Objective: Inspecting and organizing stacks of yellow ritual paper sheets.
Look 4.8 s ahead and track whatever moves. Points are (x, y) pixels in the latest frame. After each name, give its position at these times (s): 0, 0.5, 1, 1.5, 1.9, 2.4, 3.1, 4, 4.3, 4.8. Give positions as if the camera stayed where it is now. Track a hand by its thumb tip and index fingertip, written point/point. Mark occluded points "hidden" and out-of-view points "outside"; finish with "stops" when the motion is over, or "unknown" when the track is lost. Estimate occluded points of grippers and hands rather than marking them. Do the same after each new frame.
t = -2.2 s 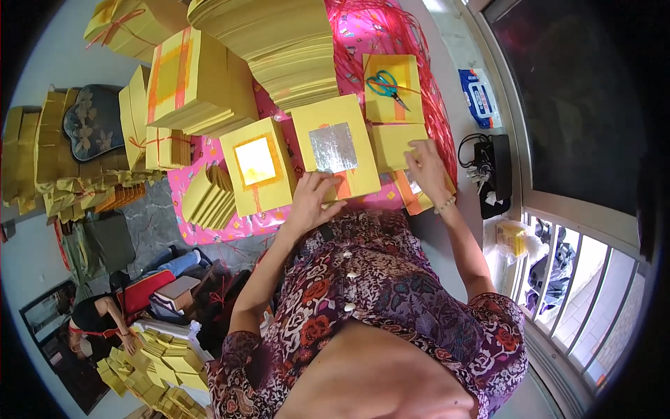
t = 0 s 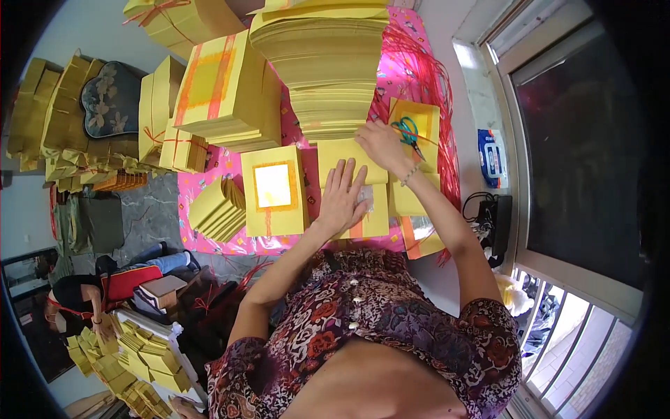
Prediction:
yellow ritual paper with silver foil square: (354, 159) (350, 159) (351, 159) (352, 159) (351, 161) (353, 159) (355, 160) (356, 154) (364, 154) (416, 186)
right hand: (359, 139)/(362, 135) (347, 144)/(345, 138) (346, 145)/(344, 140) (347, 144)/(345, 140) (347, 145)/(344, 141) (361, 158)/(364, 154) (368, 178)/(372, 176) (372, 161)/(385, 144) (389, 158)/(385, 155) (436, 197)/(437, 188)

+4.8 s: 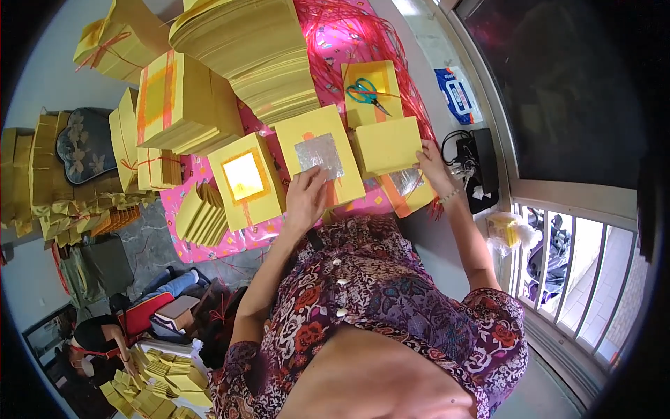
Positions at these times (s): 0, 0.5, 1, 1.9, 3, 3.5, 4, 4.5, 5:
yellow ritual paper with silver foil square: (318, 157) (318, 157) (313, 159) (310, 161) (296, 149) (296, 132) (300, 131) stops
left hand: (322, 188)/(326, 171) (322, 191)/(325, 176) (324, 210)/(319, 194) (322, 206)/(320, 201) (315, 194)/(303, 172) (337, 174)/(324, 137) (340, 174)/(326, 137) (344, 177)/(328, 140) (347, 180)/(329, 141)
right hand: (414, 151)/(414, 142) (410, 157)/(415, 149) (366, 184)/(367, 170) (353, 199)/(356, 194) (340, 155)/(342, 149) (324, 112)/(327, 105) (312, 118)/(309, 112) stops

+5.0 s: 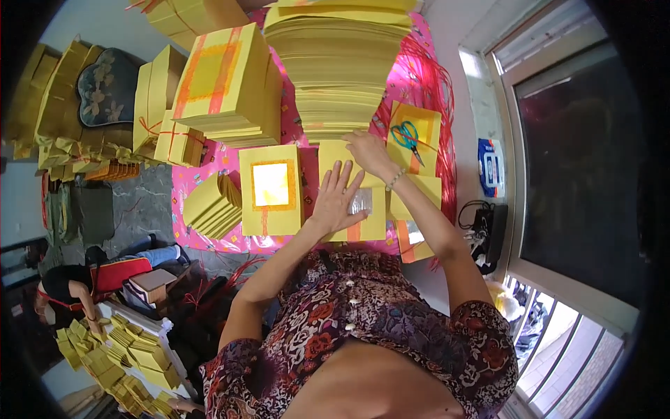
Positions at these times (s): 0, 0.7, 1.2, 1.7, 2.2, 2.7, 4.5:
yellow ritual paper with silver foil square: (352, 162) (357, 164) (356, 165) (356, 157) (398, 179) (407, 189) (406, 192)
left hand: (366, 213)/(362, 172) (360, 216)/(354, 173) (350, 204)/(346, 167) (332, 167)/(345, 146) (360, 199)/(374, 175) (338, 216)/(342, 197) (328, 217)/(338, 203)
right hand: (350, 149)/(347, 141) (367, 183)/(371, 182) (360, 187)/(364, 174) (371, 157)/(381, 141) (418, 181)/(419, 167) (426, 194)/(429, 184) (396, 194)/(400, 189)

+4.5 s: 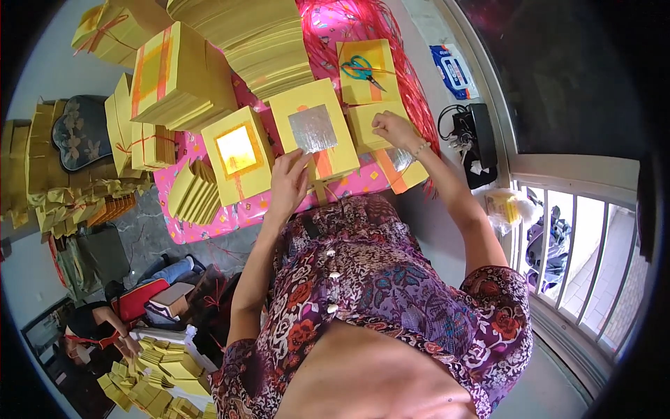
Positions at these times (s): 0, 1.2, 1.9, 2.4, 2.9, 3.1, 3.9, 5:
yellow ritual paper with silver foil square: (312, 130) (306, 131) (306, 132) (299, 122) (300, 105) stops
left hand: (303, 171)/(309, 153) (315, 179)/(313, 174) (317, 179)/(313, 176) (313, 174)/(305, 153) (334, 153)/(324, 117) unknown
right hand: (374, 133)/(377, 127) (345, 171)/(348, 165) (347, 173)/(349, 166) (341, 148)/(345, 143) (319, 87)/(324, 84) (313, 93)/(315, 89) (309, 103)/(306, 96) (333, 135)/(337, 129)

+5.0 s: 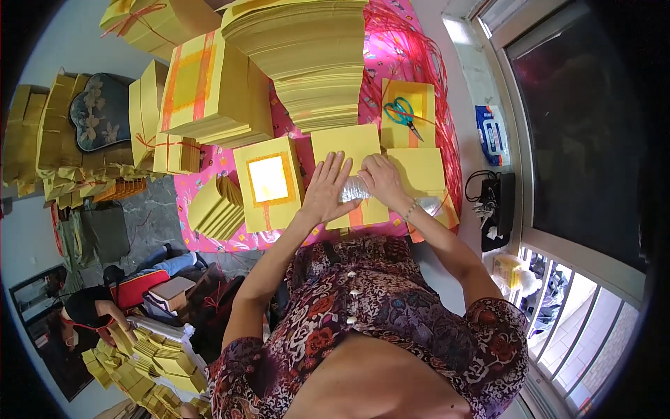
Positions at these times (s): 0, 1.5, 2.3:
yellow ritual paper with silver foil square: (347, 150) (412, 159) (408, 169)
left hand: (358, 202)/(348, 160) (340, 200)/(348, 182) (337, 209)/(343, 194)
right hand: (361, 172)/(367, 168) (432, 169)/(438, 156) (428, 178)/(430, 169)

